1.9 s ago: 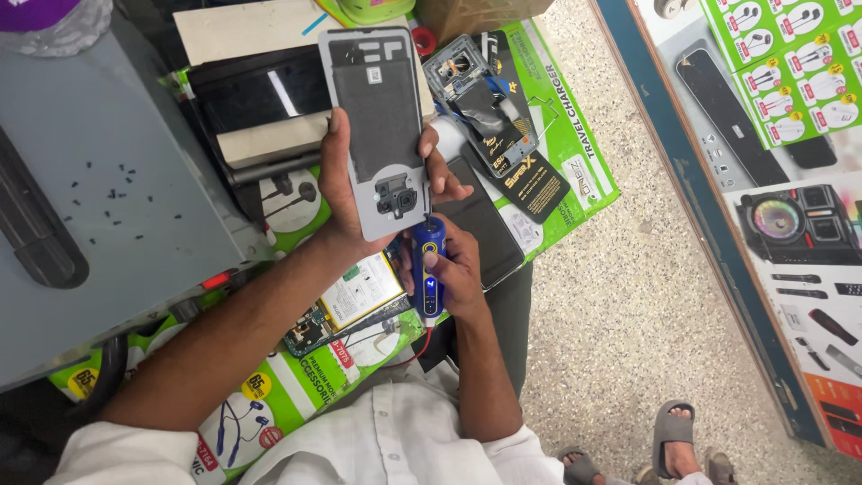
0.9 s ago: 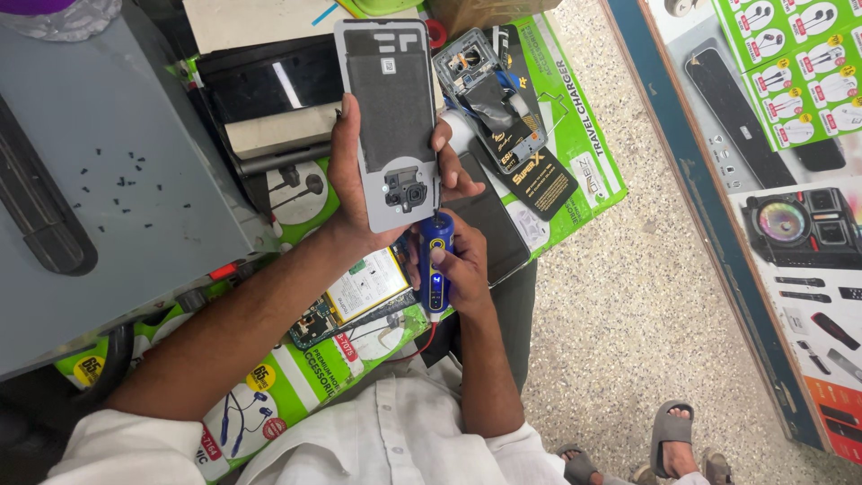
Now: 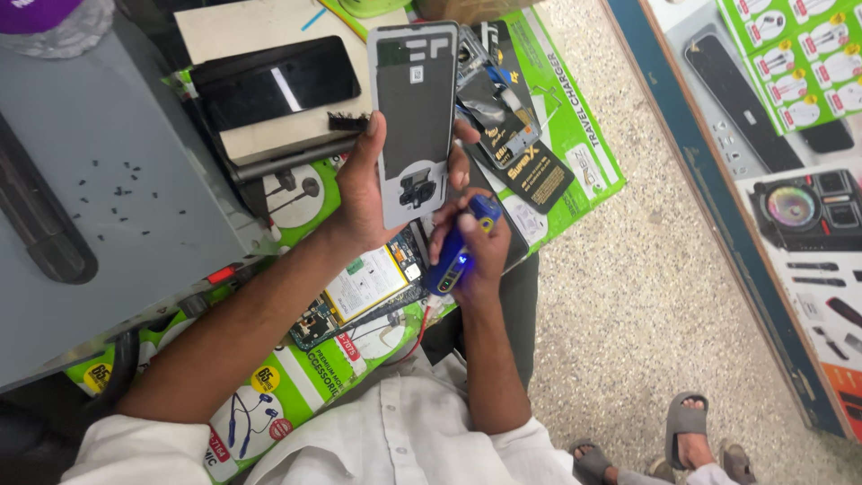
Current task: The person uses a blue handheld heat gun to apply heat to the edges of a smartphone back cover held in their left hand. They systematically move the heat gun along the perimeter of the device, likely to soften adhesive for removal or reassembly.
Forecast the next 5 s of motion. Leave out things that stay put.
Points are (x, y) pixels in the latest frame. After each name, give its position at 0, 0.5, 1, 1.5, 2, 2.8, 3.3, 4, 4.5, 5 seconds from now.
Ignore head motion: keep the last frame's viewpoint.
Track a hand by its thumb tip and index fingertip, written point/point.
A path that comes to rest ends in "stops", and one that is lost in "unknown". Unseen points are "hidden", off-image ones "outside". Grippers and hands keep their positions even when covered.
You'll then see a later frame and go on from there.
grey smartphone back cover: (414, 121) (379, 120) (370, 120) (373, 125) stops
blue handheld electric tool: (463, 247) (452, 253) (430, 262) stops
left hand: (363, 120)/(462, 145) (320, 97)/(430, 122) (313, 104)/(424, 139) (319, 110)/(423, 128) (316, 111)/(419, 120) (313, 109)/(418, 130) (320, 112)/(422, 134) (318, 113)/(428, 153) stops
right hand: (465, 217)/(464, 204) (470, 236)/(443, 211) (426, 260)/(406, 228) stops

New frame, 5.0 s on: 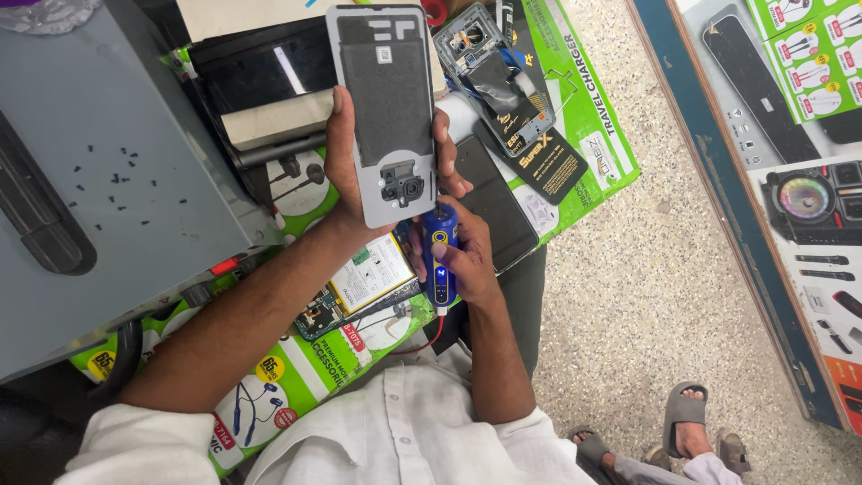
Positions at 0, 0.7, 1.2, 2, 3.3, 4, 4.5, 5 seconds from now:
grey smartphone back cover: (387, 113) (429, 133) (517, 130) (493, 119) (493, 131) stops
blue handheld electric tool: (440, 256) (467, 243) (482, 236) (443, 247) stops
left hand: (326, 95)/(436, 148) (393, 97)/(477, 148) (475, 167)/(493, 185) (438, 122)/(451, 146) (446, 134)/(439, 173) (445, 138)/(465, 167) (443, 138)/(465, 170) (446, 139)/(462, 179)
right hand: (436, 250)/(417, 218) (452, 219)/(465, 194) (490, 200)/(505, 186) (438, 238)/(422, 192) (440, 240)/(423, 211) stops

